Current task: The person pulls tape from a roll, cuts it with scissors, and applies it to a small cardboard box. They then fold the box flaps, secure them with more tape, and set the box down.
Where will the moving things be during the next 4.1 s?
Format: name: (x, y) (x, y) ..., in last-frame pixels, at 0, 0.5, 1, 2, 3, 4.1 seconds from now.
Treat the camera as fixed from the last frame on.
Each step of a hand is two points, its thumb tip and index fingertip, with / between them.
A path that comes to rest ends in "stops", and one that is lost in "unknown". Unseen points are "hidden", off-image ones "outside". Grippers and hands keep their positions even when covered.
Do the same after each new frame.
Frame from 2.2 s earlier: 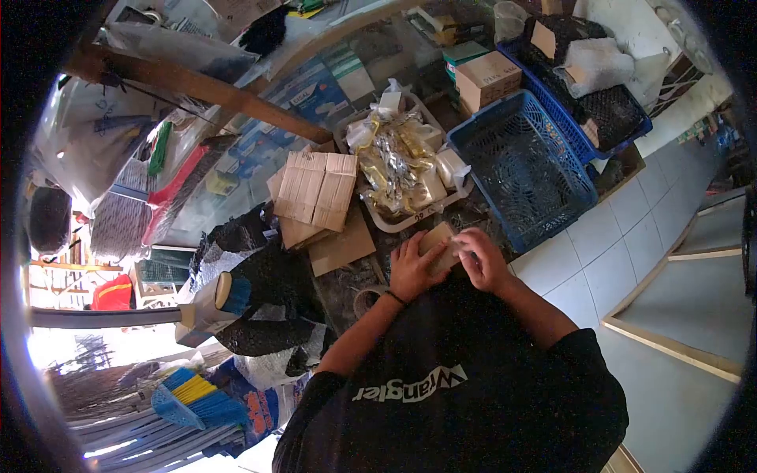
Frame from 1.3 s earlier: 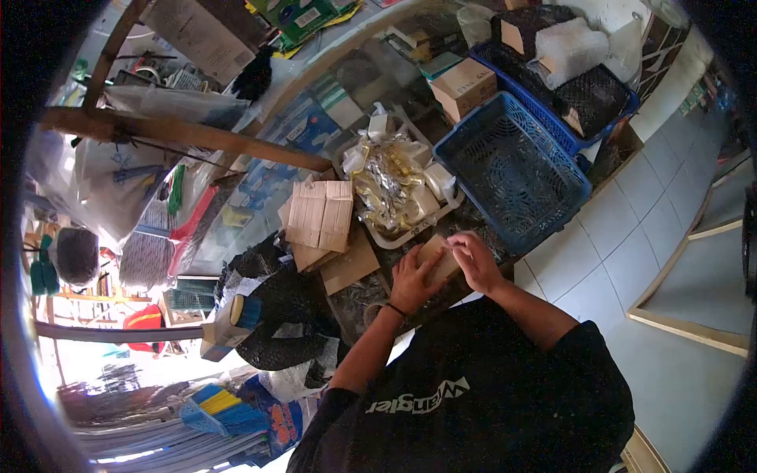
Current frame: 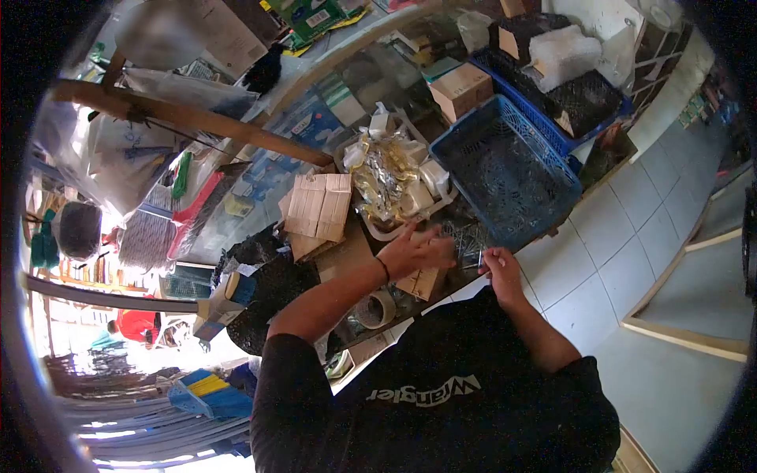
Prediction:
small cardboard box: (423, 274) (433, 258) (453, 255) (450, 265) (450, 278) (422, 282)
small metal cutter blade: (480, 259) (487, 257) (488, 256) (490, 255) hidden (458, 208)
left hand: (421, 259)/(453, 262) (414, 265)/(437, 229) (437, 279)/(435, 231) (421, 269)/(422, 242) (424, 302)/(423, 253) (398, 311)/(383, 273)
right hand: (487, 253)/(485, 255) (493, 255)/(490, 255) (483, 240)/(484, 242) (495, 252)/(497, 248) (489, 255)/(490, 254) (463, 220)/(465, 199)

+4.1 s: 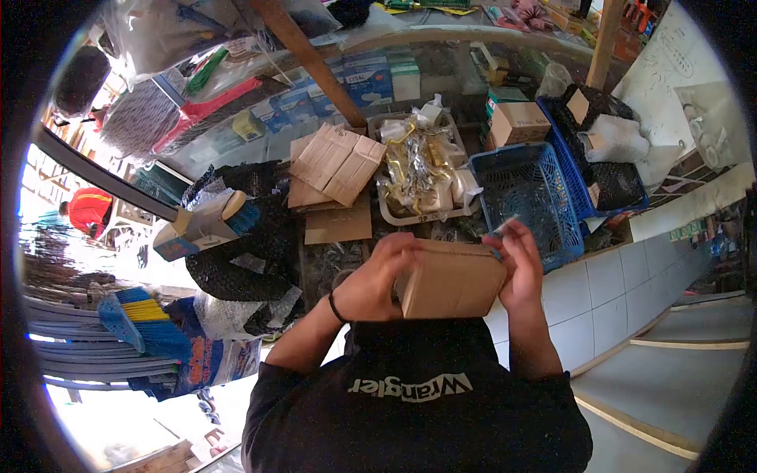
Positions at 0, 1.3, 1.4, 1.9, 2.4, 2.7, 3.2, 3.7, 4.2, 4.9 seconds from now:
small cardboard box: (451, 280) (433, 263) (434, 260) (434, 254) stops
small metal cutter blade: (505, 225) (466, 233) (467, 230) (466, 227) (471, 224) (471, 255) (470, 250) stops
left hand: (411, 301)/(423, 257) (409, 267)/(401, 245) (410, 261)/(402, 243) (396, 240)/(408, 234) (410, 241)/(404, 234) stops
right hand: (510, 238)/(511, 220) (469, 236)/(467, 232) (469, 234)/(468, 232) (468, 229)/(467, 227) (478, 227)/(472, 225) (475, 248)/(474, 250) (467, 250)/(472, 254) (466, 252)/(472, 257) (466, 253)/(473, 257) (463, 251)/(474, 251)

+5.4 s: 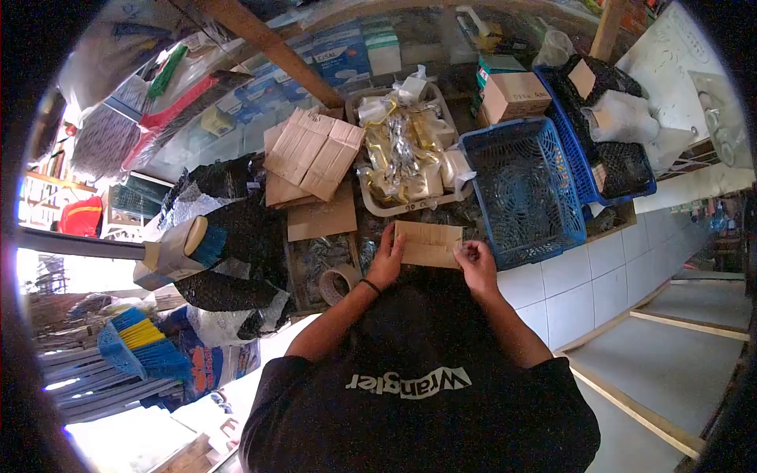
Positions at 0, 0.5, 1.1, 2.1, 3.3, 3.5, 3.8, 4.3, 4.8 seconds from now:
left hand: (402, 237)/(392, 222) (400, 240)/(391, 224) (396, 235)/(391, 227) (396, 245)/(387, 228) (394, 238)/(385, 232) (390, 242)/(384, 236) (398, 257)/(380, 237) (400, 251)/(389, 241) (408, 253)/(392, 243)
right hand: (455, 250)/(463, 248) (458, 239)/(463, 249) (463, 242)/(461, 244) (452, 262)/(457, 255) (458, 253)/(454, 253) (457, 257)/(457, 255) (455, 258)/(460, 252) (449, 264)/(463, 258) (460, 256)/(460, 257)

